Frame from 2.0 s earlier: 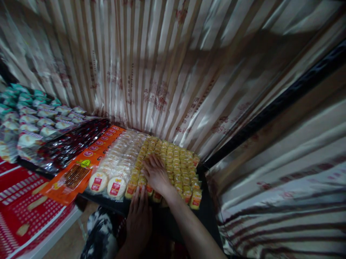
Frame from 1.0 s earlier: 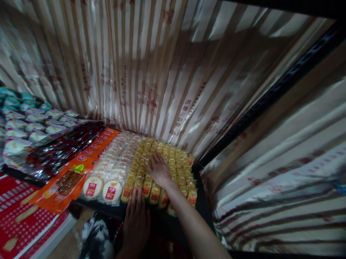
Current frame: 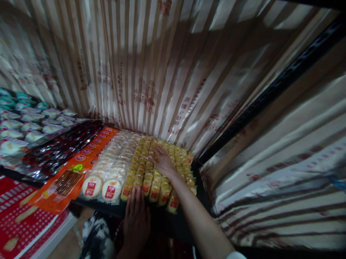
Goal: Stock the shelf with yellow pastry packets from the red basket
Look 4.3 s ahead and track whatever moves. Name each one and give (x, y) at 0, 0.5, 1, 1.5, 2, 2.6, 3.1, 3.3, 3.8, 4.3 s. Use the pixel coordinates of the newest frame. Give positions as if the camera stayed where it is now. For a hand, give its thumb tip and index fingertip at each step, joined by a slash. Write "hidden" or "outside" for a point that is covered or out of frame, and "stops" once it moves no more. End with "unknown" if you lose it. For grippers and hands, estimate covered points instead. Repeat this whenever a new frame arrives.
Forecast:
left hand: (143, 207)/(143, 191) (143, 212)/(146, 197) (152, 211)/(162, 196) (151, 210)/(160, 193) (152, 210)/(161, 193) (155, 211)/(162, 196) (150, 210)/(159, 193) (152, 210)/(159, 197) (163, 218)/(171, 205) (162, 214)/(172, 198)
right hand: (150, 157)/(152, 150) (154, 188)/(155, 171) (153, 173)/(155, 167) (154, 162)/(156, 158) (152, 158)/(156, 153) (152, 150)/(156, 148) (171, 187)/(165, 182) (166, 215)/(160, 201) (170, 206)/(163, 196) (165, 170)/(165, 164)

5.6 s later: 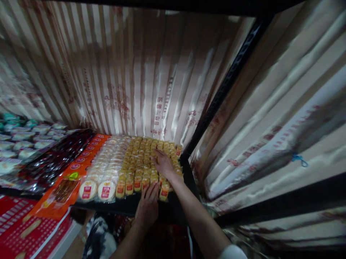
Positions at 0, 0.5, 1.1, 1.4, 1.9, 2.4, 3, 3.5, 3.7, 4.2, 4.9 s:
left hand: (155, 200)/(160, 187) (152, 201)/(160, 188) (158, 209)/(165, 199) (161, 208)/(166, 195) (160, 208)/(167, 196) (159, 208)/(165, 194) (158, 208)/(166, 194) (159, 208)/(166, 194) (159, 208)/(166, 194) (164, 210)/(167, 195) (158, 208)/(166, 194)
right hand: (153, 158)/(152, 152) (167, 201)/(162, 193) (167, 197)/(160, 191) (167, 194)/(161, 187) (163, 178)/(160, 170) (157, 164)/(157, 162) (156, 156)/(157, 158) (156, 152)/(157, 153) (159, 150)/(159, 153) (161, 144)/(160, 149) (174, 185)/(170, 177)

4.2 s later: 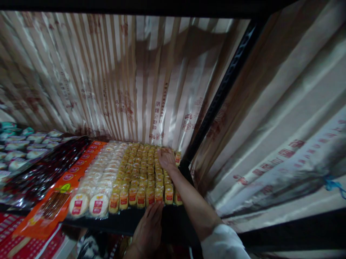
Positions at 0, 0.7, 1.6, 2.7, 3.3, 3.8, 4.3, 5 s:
left hand: (162, 224)/(165, 207) (156, 223)/(164, 206) (161, 225)/(168, 211) (163, 216)/(170, 200) stops
right hand: (158, 150)/(158, 156) (171, 197)/(167, 187) (170, 204)/(166, 194) (164, 170)/(163, 168) (165, 163)/(164, 163) (165, 158)/(165, 160) (163, 156)/(163, 158) (171, 152)/(170, 148)

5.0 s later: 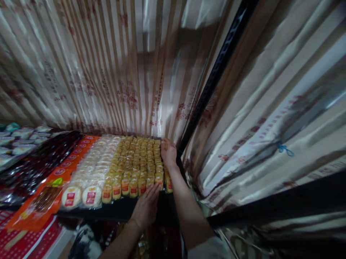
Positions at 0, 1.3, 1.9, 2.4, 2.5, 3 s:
left hand: (153, 204)/(162, 189) (165, 211)/(173, 201) (165, 210)/(172, 196) (165, 207)/(170, 193) stops
right hand: (164, 144)/(163, 140) (173, 189)/(170, 179) (180, 170)/(173, 167) (176, 163)/(167, 161) (176, 163)/(166, 160) (176, 158)/(167, 157)

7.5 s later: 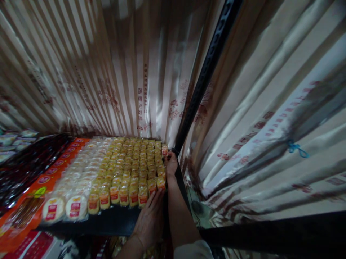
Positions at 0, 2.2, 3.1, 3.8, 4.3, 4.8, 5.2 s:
yellow pastry packet with red label: hidden hidden hidden hidden outside (154, 232) (173, 165)

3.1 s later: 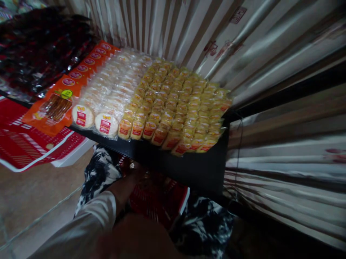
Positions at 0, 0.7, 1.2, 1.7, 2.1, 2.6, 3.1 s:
yellow pastry packet with red label: hidden hidden (173, 199) (201, 192) (260, 132) (234, 111) (231, 111)

